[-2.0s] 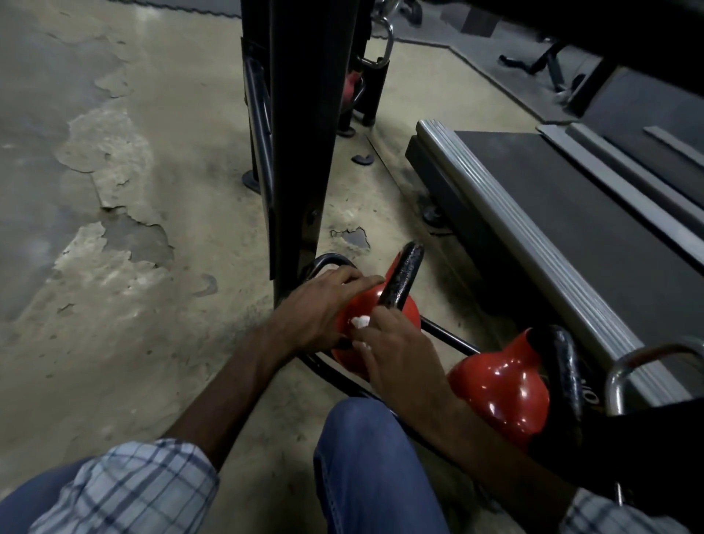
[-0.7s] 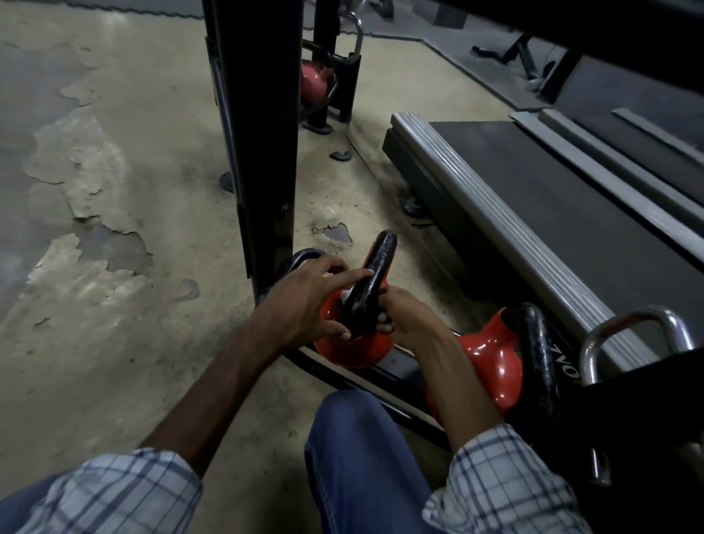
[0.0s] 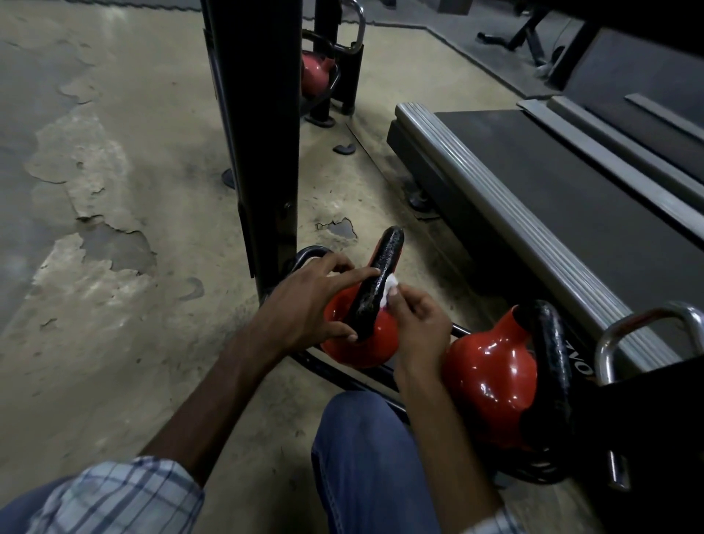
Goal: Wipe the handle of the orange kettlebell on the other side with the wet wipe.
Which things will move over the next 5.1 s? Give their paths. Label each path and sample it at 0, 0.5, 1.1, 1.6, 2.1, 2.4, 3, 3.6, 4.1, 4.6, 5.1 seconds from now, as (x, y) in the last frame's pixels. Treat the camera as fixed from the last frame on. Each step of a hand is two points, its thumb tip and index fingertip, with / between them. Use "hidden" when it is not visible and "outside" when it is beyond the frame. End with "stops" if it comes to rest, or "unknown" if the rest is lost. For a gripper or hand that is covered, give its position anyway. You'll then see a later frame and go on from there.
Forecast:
white wet wipe: (388, 288) (373, 324) (406, 241) (408, 242) (378, 230) (377, 251) (381, 256) (348, 321) (379, 325) (348, 298) (379, 321)
left hand: (353, 337)/(376, 263) (353, 334)/(375, 262) (355, 336)/(377, 262) (354, 335)/(376, 260) (354, 332)/(373, 260) (356, 333)/(373, 259) (357, 333)/(362, 253) (343, 325)/(365, 257) (341, 337)/(372, 259) (349, 344)/(375, 261) (355, 339)/(375, 261)
right hand: (390, 292)/(392, 286) (379, 324)/(382, 314) (404, 240)/(409, 234) (402, 253)/(404, 242) (374, 228)/(378, 224) (365, 246)/(376, 238) (372, 247)/(374, 245) (338, 312)/(341, 310) (376, 327)/(381, 319) (375, 306)/(355, 298) (381, 320)/(379, 308)

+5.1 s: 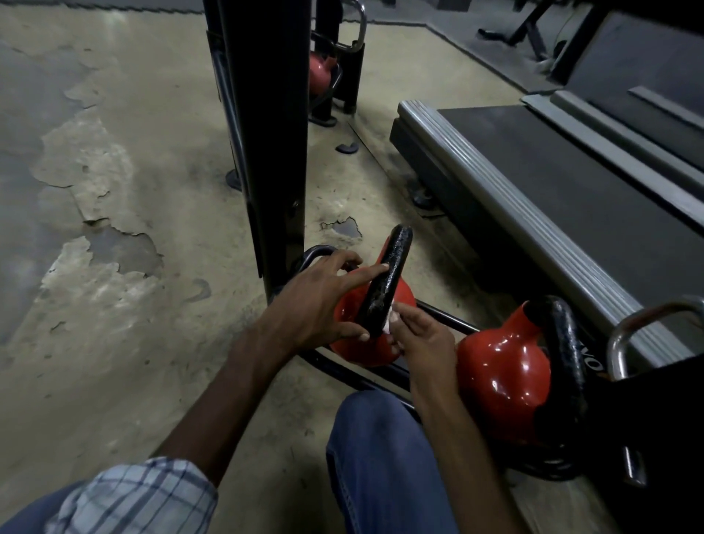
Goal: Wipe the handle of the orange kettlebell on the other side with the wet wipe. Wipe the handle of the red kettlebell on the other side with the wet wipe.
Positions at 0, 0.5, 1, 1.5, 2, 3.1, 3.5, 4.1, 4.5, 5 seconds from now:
white wet wipe: (389, 319) (414, 252) (413, 234) (412, 228) (387, 242) (362, 311) (359, 319) (387, 321) (387, 316) (570, 323)
left hand: (366, 337)/(385, 258) (368, 335)/(388, 258) (367, 336)/(388, 257) (367, 335)/(389, 258) (367, 334)/(373, 254) (361, 321)/(364, 250) (353, 328)/(380, 258) (374, 340)/(390, 261) (369, 335)/(391, 265) (433, 368)/(441, 308)
right hand: (391, 318)/(389, 306) (409, 257)/(416, 245) (410, 231)/(412, 230) (410, 229)/(410, 228) (382, 235)/(376, 237) (357, 304)/(352, 302) (368, 328)/(368, 325) (387, 309)/(377, 298) (389, 319)/(381, 303) (569, 323)/(578, 309)

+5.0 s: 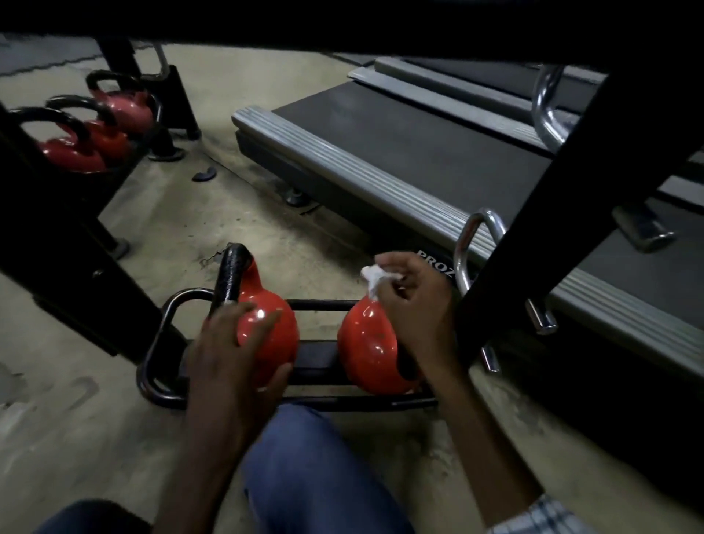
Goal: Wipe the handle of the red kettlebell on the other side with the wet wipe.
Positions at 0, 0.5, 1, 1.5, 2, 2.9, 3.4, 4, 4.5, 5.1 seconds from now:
white wet wipe: (376, 279) (388, 287) (376, 274) (389, 309) (392, 327) (429, 347) (428, 356) (421, 331) (400, 283) (378, 279)
left hand: (289, 369)/(273, 313) (409, 387)/(392, 316) (414, 377)/(393, 311) (411, 377)/(366, 309) (412, 369)/(368, 298) (418, 381)/(397, 298) (414, 371)/(395, 298) stops
right hand: (377, 279)/(377, 265) (396, 285)/(385, 280) (374, 271)/(375, 262) (388, 311)/(391, 310) (390, 329)/(393, 330) (430, 347)/(426, 331) (433, 353)/(432, 353) (421, 323)/(421, 320) (401, 278)/(399, 274) (369, 263)/(365, 251)

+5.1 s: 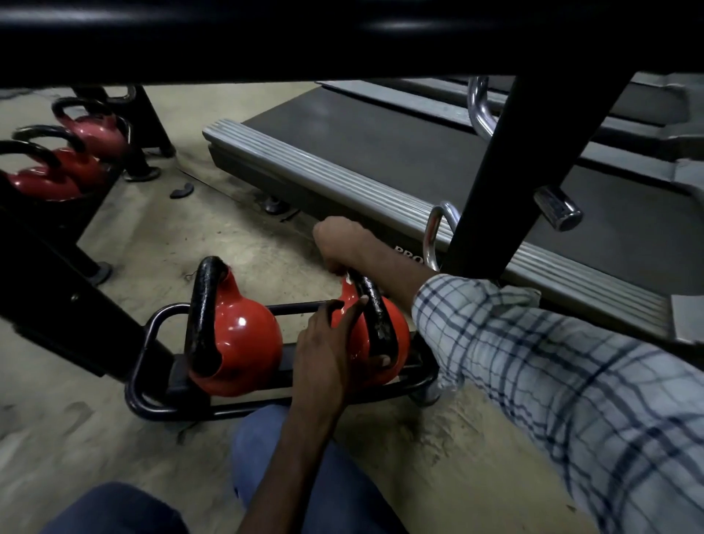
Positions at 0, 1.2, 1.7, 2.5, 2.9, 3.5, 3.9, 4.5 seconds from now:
white wet wipe: (349, 277) (366, 255) (345, 264) (390, 367) (404, 351) hidden hidden (350, 294)
left hand: (384, 360)/(359, 293) (388, 358)/(362, 291) (386, 359)/(335, 297) (365, 374)/(360, 284) (376, 376)/(359, 286) (373, 374)/(360, 287) (374, 374)/(360, 286) (381, 368)/(360, 286)
right hand: (338, 264)/(334, 252) (358, 257)/(365, 255) (343, 271)/(345, 259) (392, 367)/(392, 368) (402, 344)/(401, 330) (378, 330)/(366, 317) (378, 330)/(376, 322) (376, 300)/(365, 300)

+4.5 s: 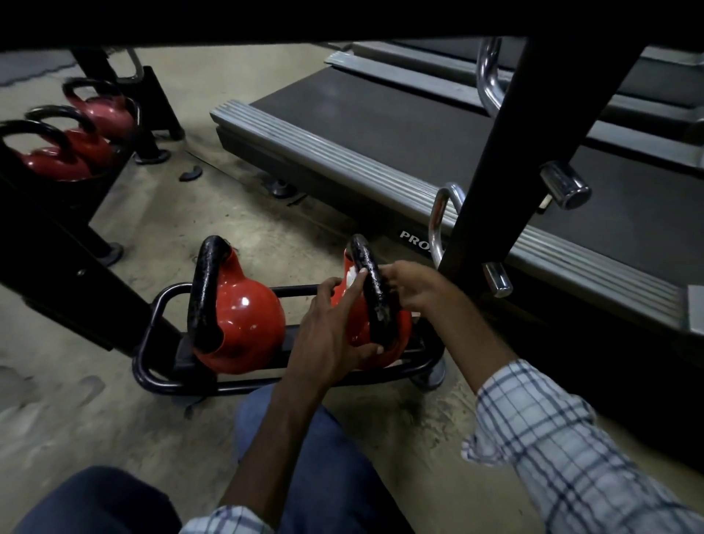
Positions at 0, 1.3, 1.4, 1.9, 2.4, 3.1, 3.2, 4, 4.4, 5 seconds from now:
white wet wipe: (352, 276) (340, 238) (341, 243) (348, 257) (351, 267) (379, 346) (384, 348) (371, 270) (366, 239) (345, 245)
left hand: (380, 350)/(361, 266) (376, 344)/(355, 267) (377, 343)/(354, 267) (374, 347)/(353, 271) (380, 345)/(327, 272) (356, 356)/(357, 267) (359, 356)/(360, 269) (372, 358)/(360, 269) (375, 356)/(360, 268) (374, 350)/(359, 266)
right hand: (377, 283)/(366, 282) (339, 242)/(341, 235) (335, 246)/(343, 240) (347, 248)/(343, 250) (350, 267)/(351, 263) (381, 350)/(383, 348) (397, 354)/(397, 349) (380, 303)/(363, 294) (368, 250)/(363, 249) (350, 232)/(344, 236)

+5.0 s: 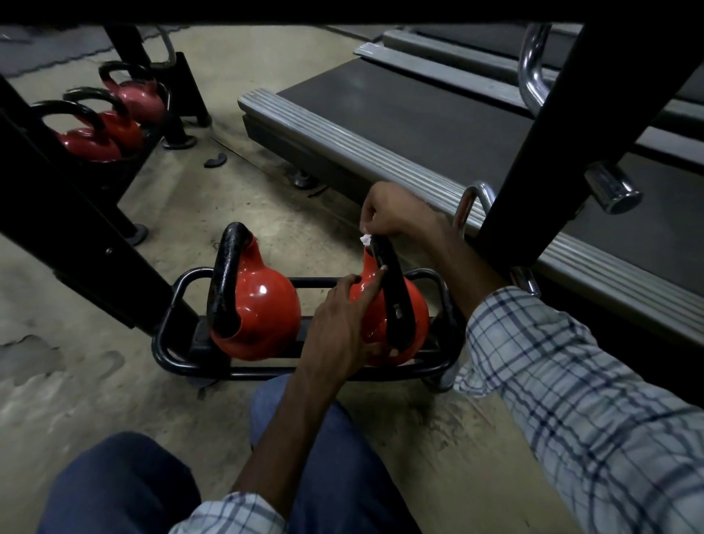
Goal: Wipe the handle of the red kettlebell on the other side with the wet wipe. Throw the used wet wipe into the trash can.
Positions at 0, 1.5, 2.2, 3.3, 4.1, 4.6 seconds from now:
white wet wipe: (366, 239) (421, 327) (421, 329) hidden hidden hidden
left hand: (390, 348)/(380, 261) (402, 353)/(380, 262) (413, 338)/(382, 265) unknown
right hand: (372, 227)/(366, 230) (418, 330)/(422, 310) (427, 330)/(425, 322) unknown

